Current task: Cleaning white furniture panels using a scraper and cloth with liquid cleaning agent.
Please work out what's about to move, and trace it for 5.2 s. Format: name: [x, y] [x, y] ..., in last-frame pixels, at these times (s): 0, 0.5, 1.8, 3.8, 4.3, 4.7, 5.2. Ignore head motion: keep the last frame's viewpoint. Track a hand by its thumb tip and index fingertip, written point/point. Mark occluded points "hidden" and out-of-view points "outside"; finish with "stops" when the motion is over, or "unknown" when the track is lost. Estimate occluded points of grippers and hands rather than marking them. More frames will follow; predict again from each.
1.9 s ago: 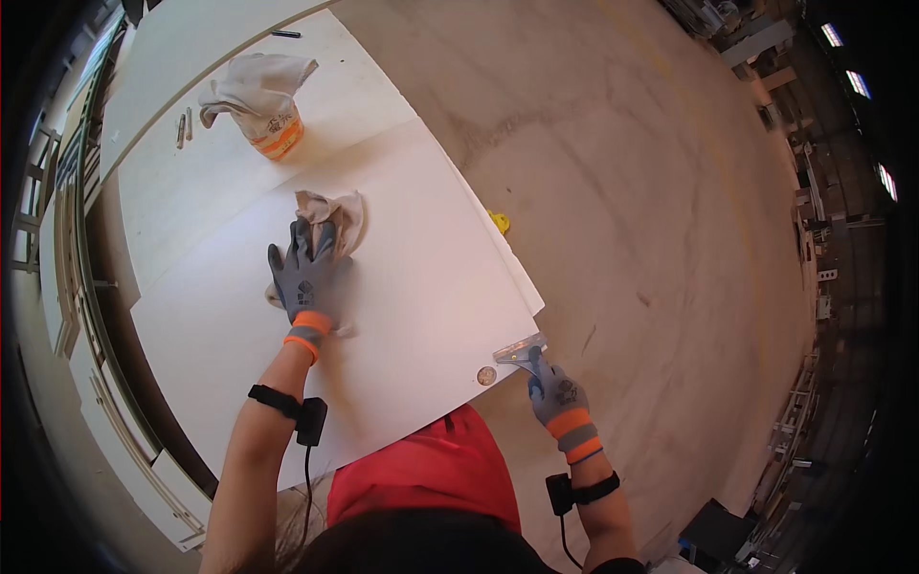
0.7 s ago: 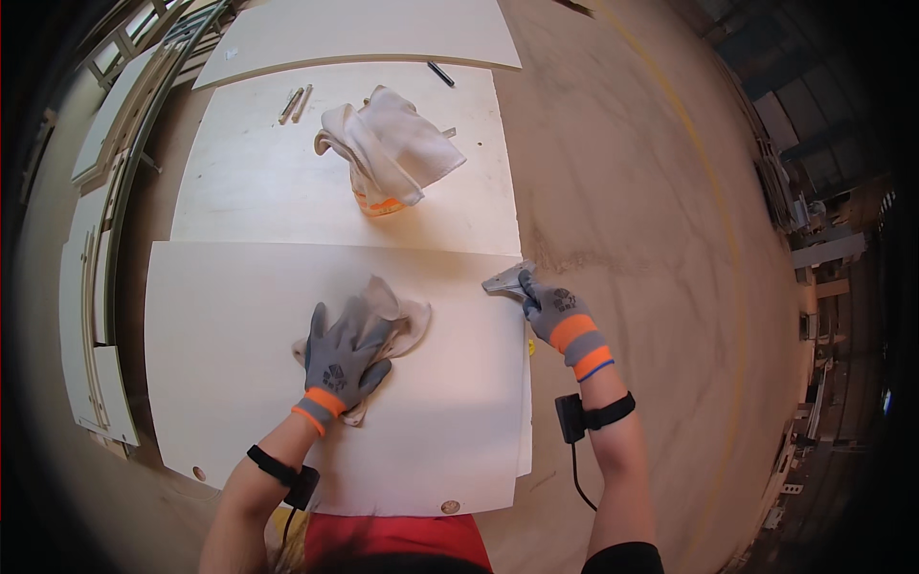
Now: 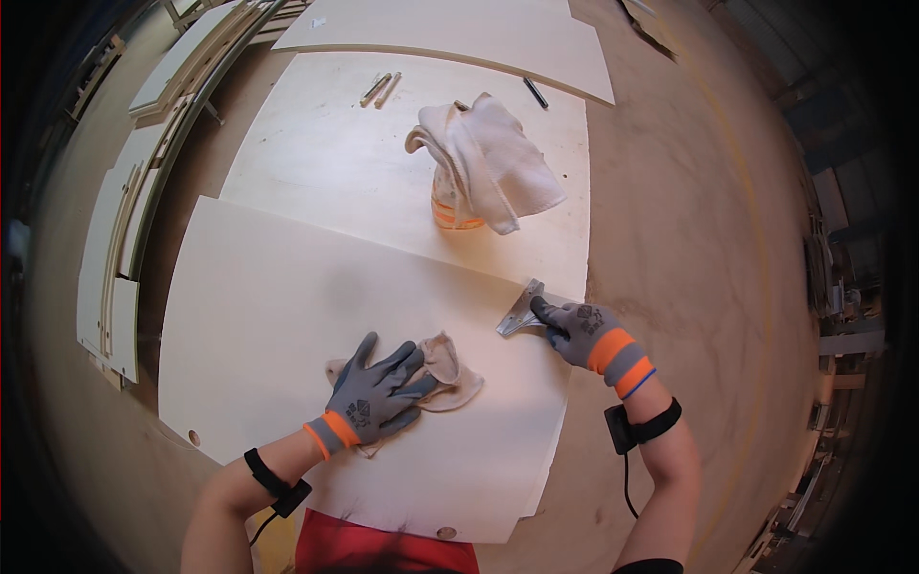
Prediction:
scraper with yellow handle: [531, 313] [438, 286] [220, 208] [532, 535] [516, 526] [500, 530] [493, 535]
dirty beige rag: [431, 377] [298, 376] [225, 374] [353, 464] [350, 460] [357, 473] [257, 538]
left hand: [415, 410]/[433, 379] [292, 412]/[293, 380] [225, 409]/[221, 386] [350, 493]/[348, 470] [349, 488]/[346, 466] [349, 497]/[347, 477] [268, 557]/[242, 543]
right hand: [553, 331]/[538, 303] [466, 301]/[446, 276] [229, 202]/[221, 198] [553, 544]/[528, 540] [543, 536]/[511, 529] [530, 541]/[502, 536] [525, 546]/[495, 540]

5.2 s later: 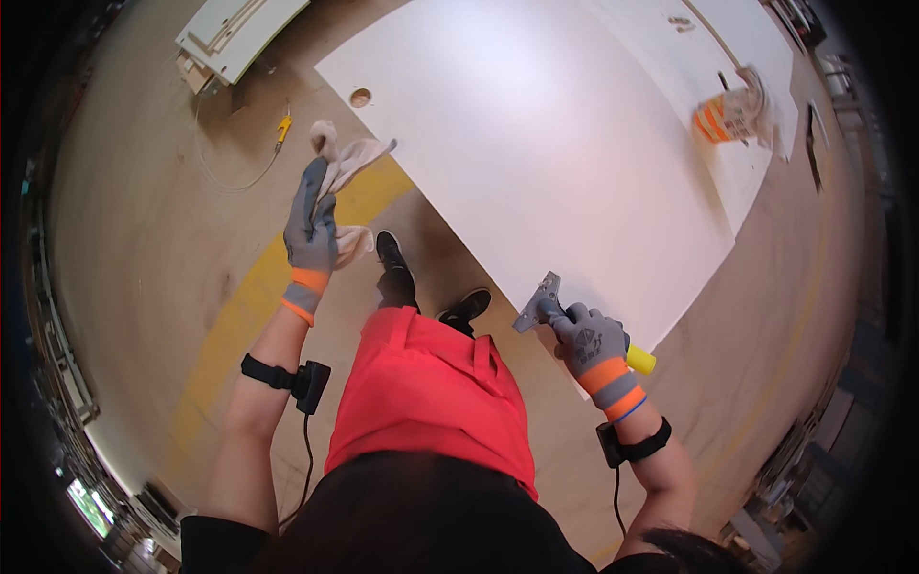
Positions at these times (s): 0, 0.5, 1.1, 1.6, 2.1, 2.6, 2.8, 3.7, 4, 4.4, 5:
scraper with yellow handle: [550, 309] [545, 298] [550, 302] [539, 300] [618, 333] [542, 310] [546, 310] [551, 298] [586, 268] [584, 260] [640, 205]
dirty beige rag: [342, 172] [515, 395] [585, 381] [528, 346] [477, 313] [480, 287] [512, 250] [540, 224] [552, 222] [576, 165] [638, 198]
left hand: [330, 201]/[319, 170] [487, 410]/[497, 377] [624, 372]/[634, 354] [631, 379]/[638, 351] [472, 272]/[465, 256] [462, 274]/[469, 256] [483, 236]/[496, 221] [498, 209]/[520, 200] [507, 206]/[530, 196] [514, 163]/[552, 147] [564, 205]/[596, 203]
right hand: [568, 339]/[548, 315] [564, 316]/[542, 290] [566, 309]/[547, 289] [551, 298]/[535, 274] [613, 304]/[620, 264] [540, 324]/[541, 295] [539, 328]/[547, 297] [543, 312]/[553, 288] [576, 277]/[579, 258] [577, 276]/[583, 251] [636, 215]/[638, 197]

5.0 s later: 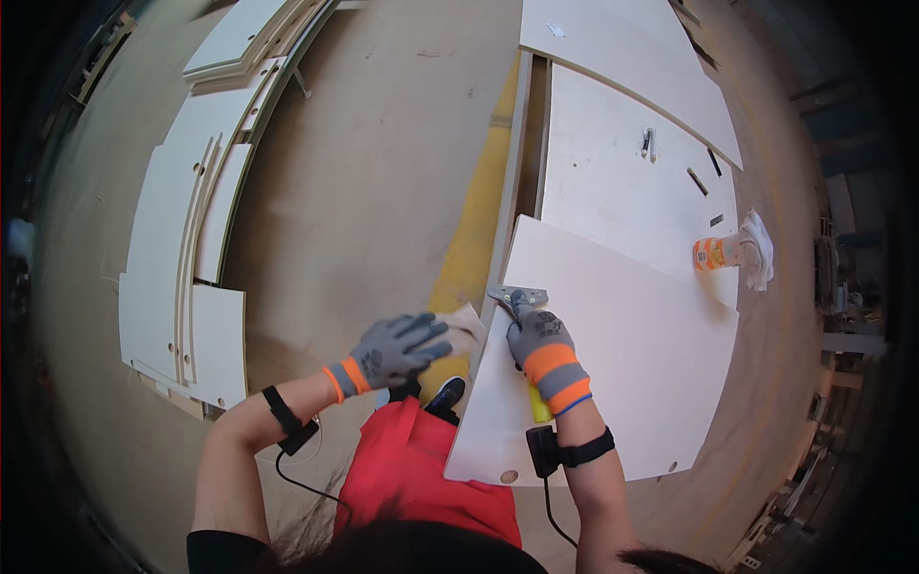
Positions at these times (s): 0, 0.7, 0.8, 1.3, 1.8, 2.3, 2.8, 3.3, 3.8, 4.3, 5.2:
scraper with yellow handle: [518, 309] [662, 317] [679, 390] [598, 562] outside [642, 559] [759, 400] [708, 220] [722, 243] stops
dirty beige rag: [457, 331] [450, 138] [437, 141] [494, 367] [631, 474] [638, 536] [636, 212] [661, 184] [658, 190] stops
white cloth: [755, 250] [755, 250] [755, 250] [755, 250] [755, 250] [755, 250] [755, 250] [755, 250] [760, 223] [759, 227] [736, 319]
clear plastic bottle with orange label: [718, 253] [718, 253] [718, 253] [718, 253] [718, 253] [718, 253] [718, 253] [718, 253] [715, 238] [732, 244] [749, 266]
left hand: [419, 369]/[449, 349] [467, 183]/[468, 143] [432, 160]/[443, 128] [477, 398]/[490, 377] [635, 476]/[651, 458] [644, 525]/[650, 526] [677, 221]/[663, 193] [689, 239]/[688, 190] [709, 261]/[703, 214] [722, 263]/[717, 230] [736, 262]/[747, 259]
right hand: [521, 322]/[522, 295] [660, 315]/[669, 287] [673, 383]/[689, 356] [596, 561]/[607, 555] outside [650, 557]/[653, 549] [756, 383]/[764, 365] [699, 232]/[703, 220] [752, 231]/[773, 196] [759, 234]/[752, 222] [760, 322]/[740, 303]

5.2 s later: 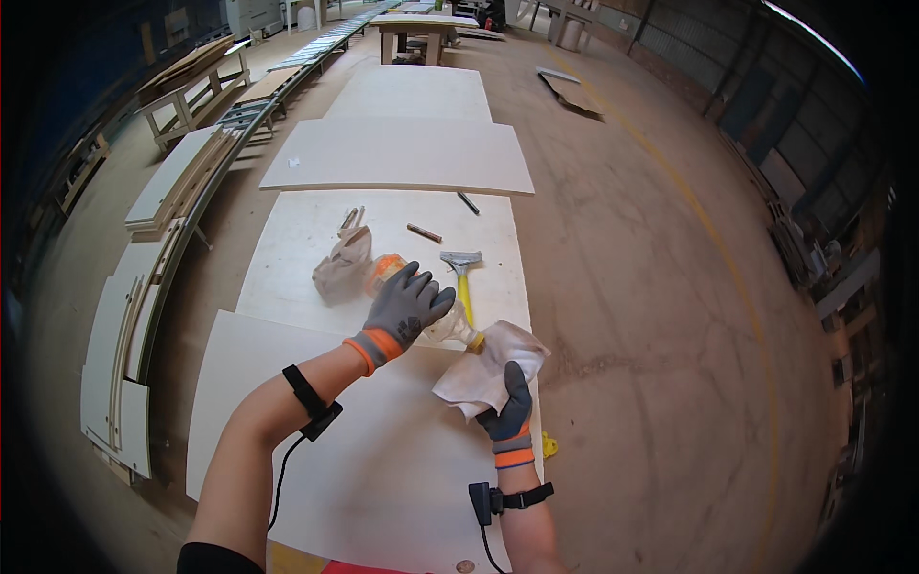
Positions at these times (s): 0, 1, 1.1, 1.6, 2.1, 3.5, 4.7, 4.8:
white cloth: [488, 370] [521, 394] [524, 351] [522, 349] [510, 539] [523, 344] [224, 363] [224, 363]
clear plastic bottle with orange label: [424, 303] [403, 282] stops
left hand: [428, 305]/[445, 295] [407, 331]/[373, 286] [419, 391]/[404, 343] [422, 406]/[415, 365] [414, 395]/[411, 355] [222, 434]/[195, 426] [214, 510]/[227, 532] [214, 512]/[227, 533]
right hand: [517, 364]/[490, 350] [505, 411]/[532, 383] [511, 377]/[535, 353] [510, 371]/[529, 346] [499, 556]/[521, 529] [514, 352]/[539, 333] [215, 372]/[225, 344] [211, 372]/[223, 345]

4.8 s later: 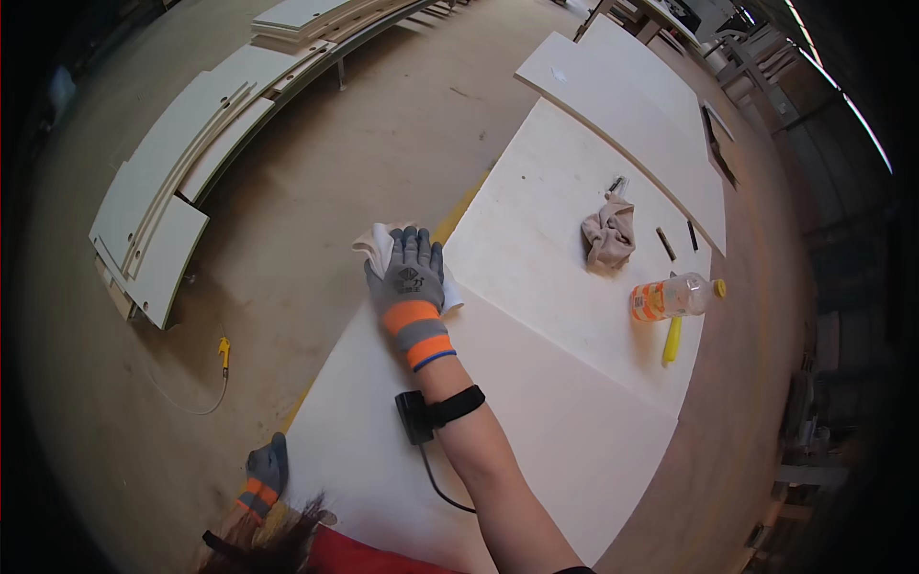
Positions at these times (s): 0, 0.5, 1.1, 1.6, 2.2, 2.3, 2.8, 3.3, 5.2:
white cloth: [402, 261] [664, 409] [503, 315] [317, 385] [345, 365] [314, 455] [319, 429] [310, 460] [431, 202]
left hand: [276, 435]/[277, 459] [254, 423]/[260, 445] [274, 433]/[275, 456] [292, 443]/[293, 457] [274, 440]/[309, 430] [267, 450]/[300, 433] [260, 453]/[301, 437] [262, 445]/[302, 427] [320, 428]/[327, 415]
right hand: [372, 264]/[401, 233] [663, 405]/[679, 403] [474, 323]/[513, 294] [294, 415]/[295, 375] [332, 390]/[327, 344] [312, 487]/[286, 453] [320, 450]/[297, 408] [325, 490]/[292, 457] [415, 215]/[434, 183]

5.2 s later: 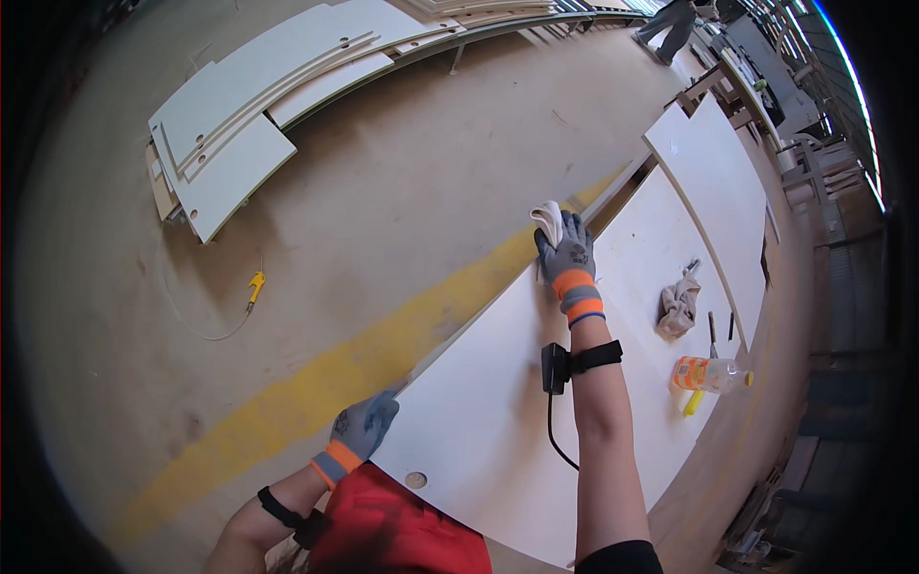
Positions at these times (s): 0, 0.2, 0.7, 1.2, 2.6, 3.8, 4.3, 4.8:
white cloth: [553, 227] [541, 249] [366, 435] [403, 485] [568, 565] [646, 493] [346, 461] [552, 334]
left hand: [386, 406]/[392, 394] [380, 394]/[387, 383] [302, 362]/[330, 361] [396, 367]/[382, 335] [374, 330]/[352, 297] [373, 344]/[372, 352] [252, 346]/[281, 346] [328, 385]/[345, 385]
right hand: [537, 233]/[559, 210] [514, 262]/[542, 228] [345, 456]/[341, 420] [388, 498]/[394, 474] [582, 565]/[568, 561] [646, 488]/[648, 487] [329, 491]/[309, 453] [539, 355]/[557, 318]

